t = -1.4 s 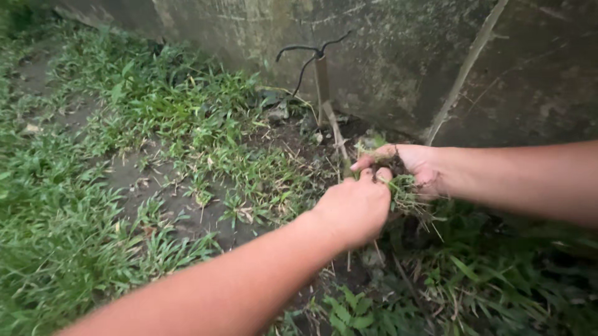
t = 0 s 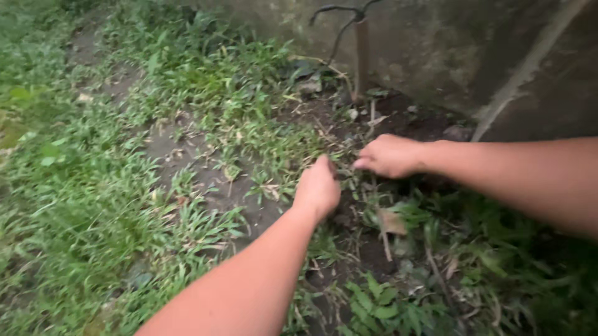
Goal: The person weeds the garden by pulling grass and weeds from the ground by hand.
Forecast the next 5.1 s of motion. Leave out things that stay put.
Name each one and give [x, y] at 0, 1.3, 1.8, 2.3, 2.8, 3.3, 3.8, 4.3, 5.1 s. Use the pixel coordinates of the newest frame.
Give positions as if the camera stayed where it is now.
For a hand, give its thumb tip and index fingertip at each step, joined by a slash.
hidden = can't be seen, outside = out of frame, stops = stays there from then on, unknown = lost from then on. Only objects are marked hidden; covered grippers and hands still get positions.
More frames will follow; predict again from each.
left hand: [332, 178]/[331, 169] [310, 136]/[311, 127] [266, 122]/[257, 107] [254, 140]/[263, 140] [241, 152]/[243, 156] [262, 89]/[263, 91] [276, 123]/[276, 129] [277, 79]/[281, 76] [296, 71]/[297, 77]
right hand: [352, 167]/[367, 166] [328, 116]/[335, 124] [267, 128]/[281, 137] [274, 117]/[286, 130] [276, 102]/[284, 88] [276, 96]/[286, 99] [298, 98]/[309, 112] [327, 69]/[333, 69] [297, 93]/[308, 99]

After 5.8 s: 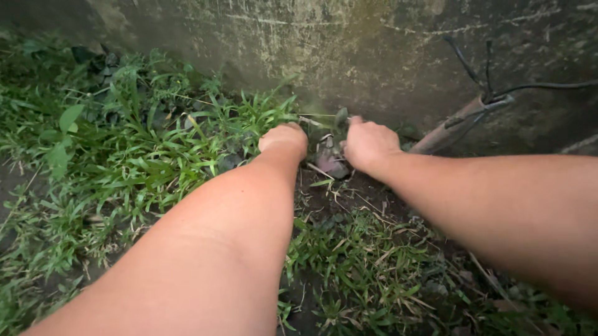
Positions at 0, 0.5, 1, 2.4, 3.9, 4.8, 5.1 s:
left hand: [293, 135]/[289, 132] [298, 153]/[296, 149] [304, 118]/[293, 121] [307, 141]/[305, 141] [290, 209]/[288, 204] [271, 169]/[268, 167] [272, 177]/[266, 166]
right hand: [344, 145]/[350, 130] [358, 134]/[363, 132] [358, 128]/[364, 129] [365, 136]/[366, 131] [255, 142]/[285, 140] [269, 139]/[304, 132] [278, 138]/[286, 134]

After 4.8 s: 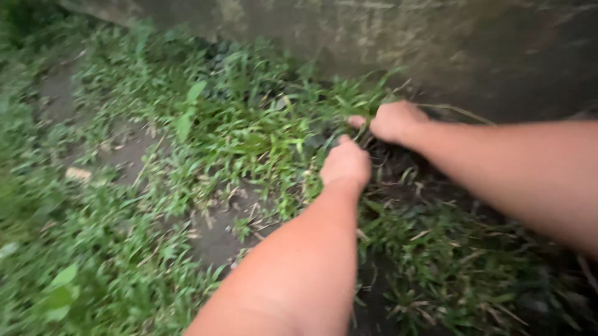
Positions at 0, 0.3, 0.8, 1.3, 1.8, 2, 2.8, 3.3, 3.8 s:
long-bladed green grass tuft: [363, 99] [350, 92] [387, 111] [409, 122] [408, 125] [419, 112] [497, 140] [477, 127] [464, 142]
small bunch of weeds with a round leaf: hidden hidden [336, 102] [349, 103] [342, 116] [367, 122] [358, 86] [377, 105] [390, 122]
left hand: [353, 149]/[348, 147] [353, 156]/[347, 146] [339, 135]/[326, 125] [343, 112]/[342, 99] [353, 131]/[349, 132] [386, 140]/[379, 142] [374, 109]/[359, 95] [395, 127]/[380, 124] [406, 144]/[392, 141]
right hand: [354, 121]/[388, 120] [361, 122]/[369, 120] [384, 126]/[392, 130] [386, 135]/[388, 148] [385, 139]/[389, 153] [400, 125]/[401, 137] [451, 141]/[449, 153] [452, 133]/[454, 148] [442, 146]/[447, 162]

